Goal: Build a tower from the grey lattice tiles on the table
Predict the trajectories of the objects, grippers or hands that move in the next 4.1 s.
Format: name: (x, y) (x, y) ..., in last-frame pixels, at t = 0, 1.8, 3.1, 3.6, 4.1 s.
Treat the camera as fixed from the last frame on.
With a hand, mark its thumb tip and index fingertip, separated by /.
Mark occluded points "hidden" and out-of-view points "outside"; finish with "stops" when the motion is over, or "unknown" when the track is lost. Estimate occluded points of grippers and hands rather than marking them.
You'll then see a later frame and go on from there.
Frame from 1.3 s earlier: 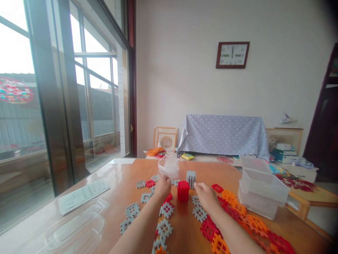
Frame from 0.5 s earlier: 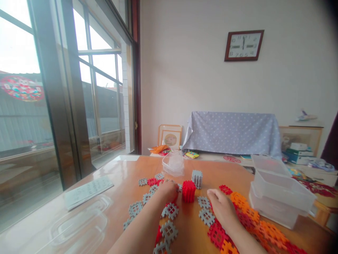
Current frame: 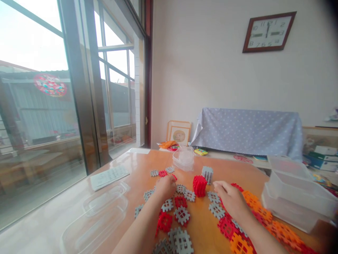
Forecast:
right hand: (216, 186)/(213, 188) (169, 207)/(170, 206) outside (169, 227)/(166, 212) (166, 241)/(164, 237)

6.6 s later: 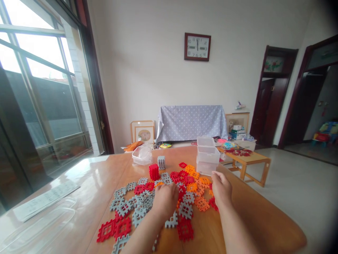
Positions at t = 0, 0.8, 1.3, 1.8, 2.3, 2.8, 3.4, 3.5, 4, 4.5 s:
left hand: (178, 188)/(176, 196) (167, 199)/(165, 191) (166, 202)/(165, 193) (165, 201)/(164, 193) (154, 181)/(153, 179) (157, 192)/(154, 182) (159, 194)/(158, 190) stops
right hand: (215, 174)/(213, 173) (193, 186)/(198, 181) (197, 185)/(199, 177) (199, 180)/(200, 176) (163, 186)/(162, 181) (179, 165)/(179, 166) (179, 169)/(182, 170) (179, 169)/(183, 171) (179, 177)/(181, 172) (175, 172)/(178, 174)

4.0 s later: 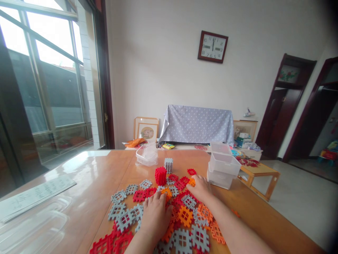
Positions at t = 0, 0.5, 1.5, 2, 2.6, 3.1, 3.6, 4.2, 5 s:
red lattice tile: (192, 171) (192, 171) (192, 171) (192, 171) (192, 171) (188, 172) (188, 176) (191, 179) hidden
left hand: (170, 206)/(167, 198) (170, 206)/(167, 198) (174, 215)/(171, 200) (177, 211)/(168, 197) (176, 214)/(168, 197) (179, 211)/(165, 189) (179, 215)/(169, 195) (177, 214)/(169, 195) (177, 206)/(166, 191)
right hand: (189, 185)/(191, 179) (186, 178)/(189, 181) (174, 178)/(171, 178) (172, 188)/(171, 181) (174, 186)/(176, 180) (184, 166)/(183, 165) (185, 181)/(187, 178) (188, 184)/(191, 182) (191, 176)/(188, 173)

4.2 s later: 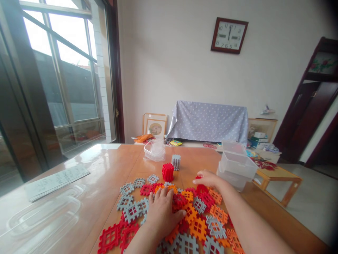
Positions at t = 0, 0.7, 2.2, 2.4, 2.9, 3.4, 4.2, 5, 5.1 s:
bunch of red and orange tiles: hidden hidden (206, 200) (207, 198) (199, 189) (183, 190) hidden hidden hidden
bunch of grey and orange tiles: hidden hidden hidden hidden hidden hidden (220, 230) (210, 215) (208, 217)
left hand: (184, 212)/(175, 192) (184, 204)/(172, 187) (188, 219)/(182, 196) (188, 218)/(182, 195) (189, 212)/(174, 185) (181, 209)/(175, 193) (207, 243)/(191, 200) outside/(201, 215) outside/(202, 215)
right hand: (195, 183)/(199, 181) (199, 174)/(196, 172) unknown

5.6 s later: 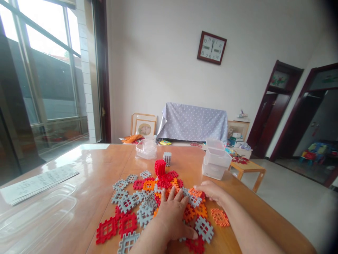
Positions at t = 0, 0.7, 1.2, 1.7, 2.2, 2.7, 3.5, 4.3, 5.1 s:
bunch of grey and orange tiles: (195, 195) (191, 193) (195, 181) (170, 188) (141, 196) stops
orange lattice tile: (220, 217) (220, 217) (220, 217) (220, 217) (220, 218) (206, 205) (208, 197) hidden hidden
red lattice tile: (196, 244) (196, 244) (196, 244) (196, 244) (196, 244) (196, 244) (190, 211) (184, 184) hidden
right hand: (193, 187)/(201, 192) (191, 191)/(189, 187) (196, 179)/(195, 177) unknown

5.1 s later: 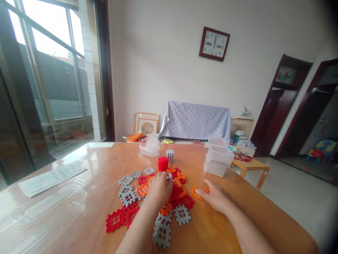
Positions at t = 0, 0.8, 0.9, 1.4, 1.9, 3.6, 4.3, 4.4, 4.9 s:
red lattice tile: (223, 200) (223, 200) (223, 200) hidden hidden hidden (205, 192) (203, 190) (174, 175)
red lattice tile: hidden (191, 208) (191, 204) (196, 189) (194, 189) hidden hidden hidden hidden
left hand: (171, 180)/(169, 176) (159, 174)/(160, 170) (159, 174)/(160, 170) (158, 175)/(159, 170) (157, 176)/(157, 170) (159, 175)/(159, 170) (159, 174)/(161, 172) (155, 173)/(159, 170) (147, 170)/(148, 167)
right hand: (200, 191)/(204, 181) (193, 217)/(189, 188) (192, 214)/(188, 189) (194, 191)/(192, 184) (191, 197)/(193, 191) (201, 175)/(199, 174) (204, 185)/(205, 179) (199, 187)/(201, 180) (176, 176)/(175, 172)

